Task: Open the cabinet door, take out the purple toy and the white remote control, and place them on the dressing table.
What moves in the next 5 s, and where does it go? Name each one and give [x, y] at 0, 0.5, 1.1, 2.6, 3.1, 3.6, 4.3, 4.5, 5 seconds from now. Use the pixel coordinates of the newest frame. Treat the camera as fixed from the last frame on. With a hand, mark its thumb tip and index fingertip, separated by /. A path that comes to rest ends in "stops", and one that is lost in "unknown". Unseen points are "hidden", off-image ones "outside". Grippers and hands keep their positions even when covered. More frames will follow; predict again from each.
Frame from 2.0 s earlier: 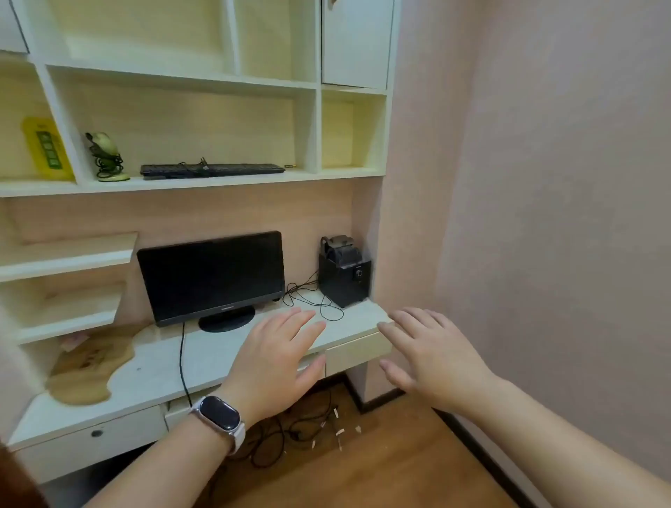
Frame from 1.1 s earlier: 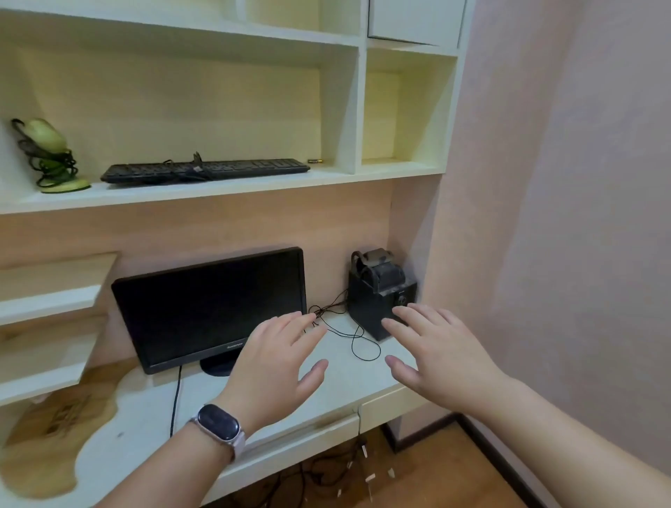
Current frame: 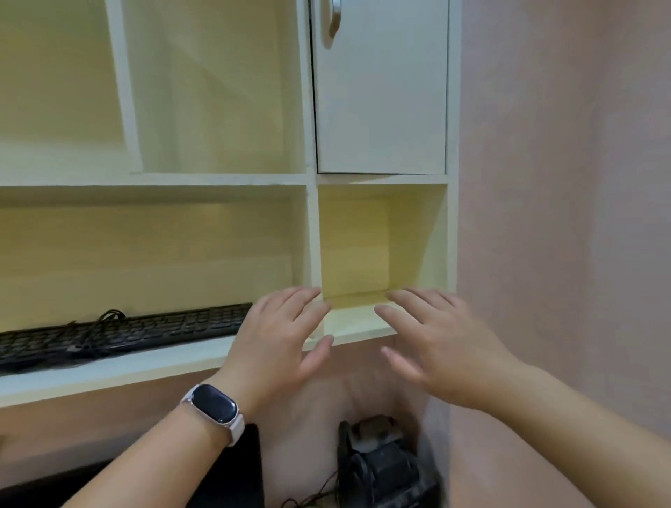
white cabinet door: [382, 84] [382, 84] [365, 58] outside [528, 22] stops
purple and white toy bubble gun: hidden hidden hidden [360, 136] [373, 128] [364, 133] [380, 93] [396, 81] [373, 118]
white remote control: hidden hidden hidden [396, 156] [396, 156] [394, 142] [392, 123] [408, 128] [421, 202]
left hand: [326, 336]/[323, 307] [310, 214]/[312, 193] [314, 218]/[313, 196] [325, 208]/[318, 188] [381, 130]/[369, 119] [360, 156]/[351, 152] [380, 122]/[353, 108] [396, 120]/[370, 94] [402, 164]/[388, 148]
right hand: [387, 347]/[387, 314] [337, 206]/[337, 176] [326, 166]/[328, 150] [515, 146]/[531, 140] [408, 153]/[404, 147] [390, 163]/[390, 164] [400, 143]/[392, 138] [403, 140]/[422, 142] [418, 222]/[428, 209]

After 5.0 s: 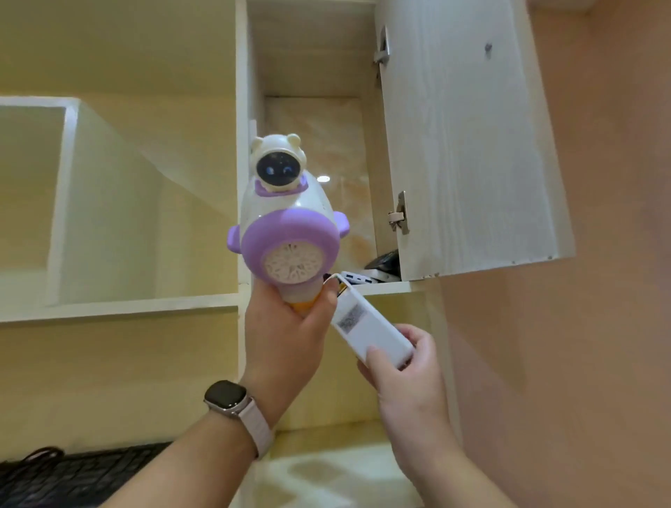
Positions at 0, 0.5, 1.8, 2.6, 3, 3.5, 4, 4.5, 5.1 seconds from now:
purple and white toy bubble gun: [287, 233] [228, 282] hidden hidden hidden hidden hidden hidden hidden
white remote control: [368, 326] [317, 419] hidden hidden hidden hidden hidden hidden hidden
left hand: [330, 281]/[306, 265] [272, 347]/[261, 318] unknown
right hand: [370, 351]/[382, 334] [301, 452]/[313, 430] unknown

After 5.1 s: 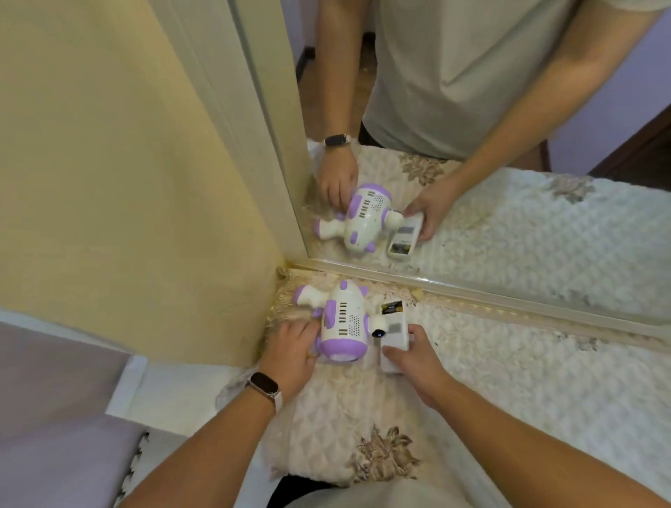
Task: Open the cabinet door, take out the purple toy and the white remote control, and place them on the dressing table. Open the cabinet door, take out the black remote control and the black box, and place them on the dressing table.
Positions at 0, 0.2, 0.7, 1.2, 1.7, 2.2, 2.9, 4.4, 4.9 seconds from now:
left hand: [310, 355]/[315, 333] [305, 353]/[313, 324] [310, 357]/[305, 326] [317, 441]/[304, 395] outside unknown
right hand: [385, 349]/[397, 330] [386, 355]/[393, 335] [400, 367]/[399, 346] [390, 422]/[385, 381] outside outside unknown

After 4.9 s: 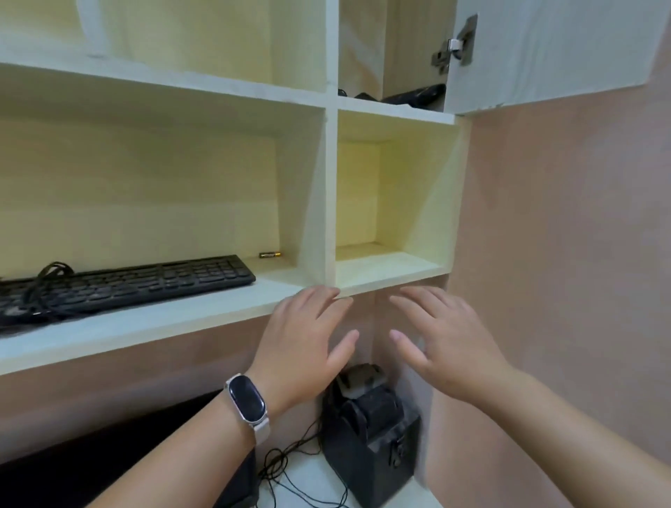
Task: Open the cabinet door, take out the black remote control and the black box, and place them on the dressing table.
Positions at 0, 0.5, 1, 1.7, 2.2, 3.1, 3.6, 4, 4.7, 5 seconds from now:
black remote control with colored buttons: hidden [357, 86] [350, 93] [343, 99] [361, 89] [344, 87] [380, 128] [386, 191] [400, 319] [511, 404]
flat black box: [366, 97] [366, 97] [366, 97] [371, 103] [351, 103] [389, 88] [410, 138] [445, 192] [504, 349] outside
left hand: [352, 331]/[346, 303] [405, 177]/[396, 151] [388, 86]/[384, 55] [358, 104]/[350, 106] [362, 74]/[365, 75] [348, 100]/[347, 78] [384, 150]/[393, 144] [388, 216]/[392, 210] [413, 345]/[414, 341] [532, 434]/[536, 425]
right hand: [396, 331]/[397, 303] [424, 177]/[423, 158] [384, 123]/[384, 91] [393, 105]/[372, 103] [377, 104]/[368, 98] [428, 86]/[439, 79] [434, 167]/[439, 159] [439, 207]/[451, 196] [482, 364]/[488, 337] [648, 490]/outside

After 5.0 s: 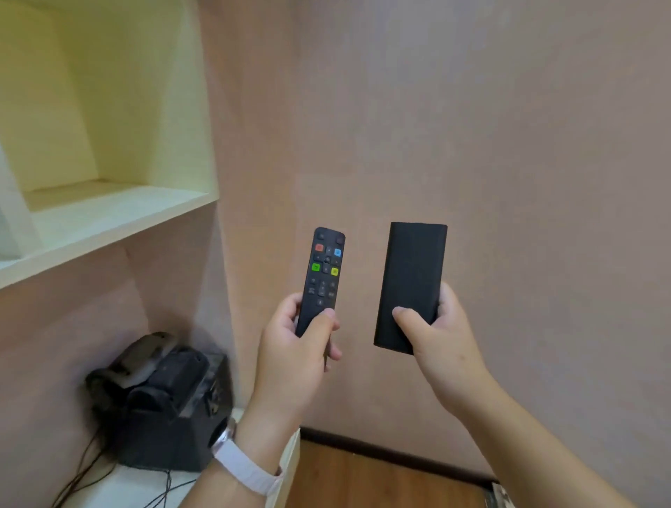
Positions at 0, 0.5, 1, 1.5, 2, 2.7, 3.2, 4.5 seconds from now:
black remote control with colored buttons: [320, 290] outside hidden hidden hidden hidden hidden hidden
flat black box: [411, 287] outside hidden hidden hidden hidden hidden hidden
left hand: [331, 310]/[332, 301] outside unknown
right hand: [395, 306]/[407, 280] outside unknown

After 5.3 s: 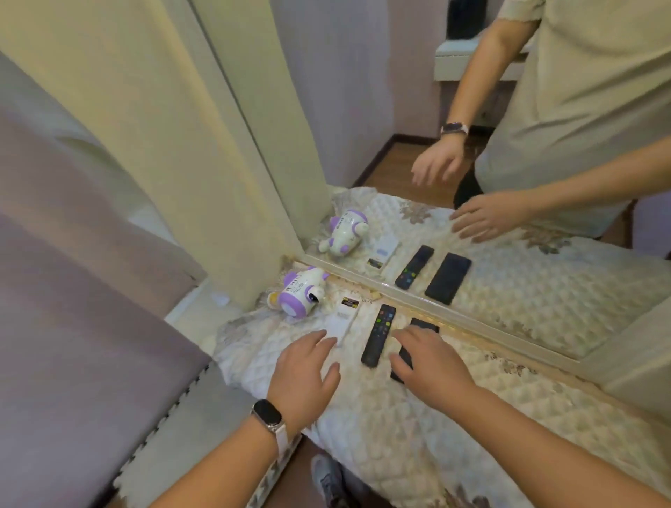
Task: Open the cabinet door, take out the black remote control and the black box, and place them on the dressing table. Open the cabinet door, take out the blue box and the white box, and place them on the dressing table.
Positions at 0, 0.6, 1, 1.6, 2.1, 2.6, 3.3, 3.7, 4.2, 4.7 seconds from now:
left hand: [337, 362]/[332, 342] outside outside unknown
right hand: [390, 350]/[390, 327] outside/[124, 491] outside outside unknown

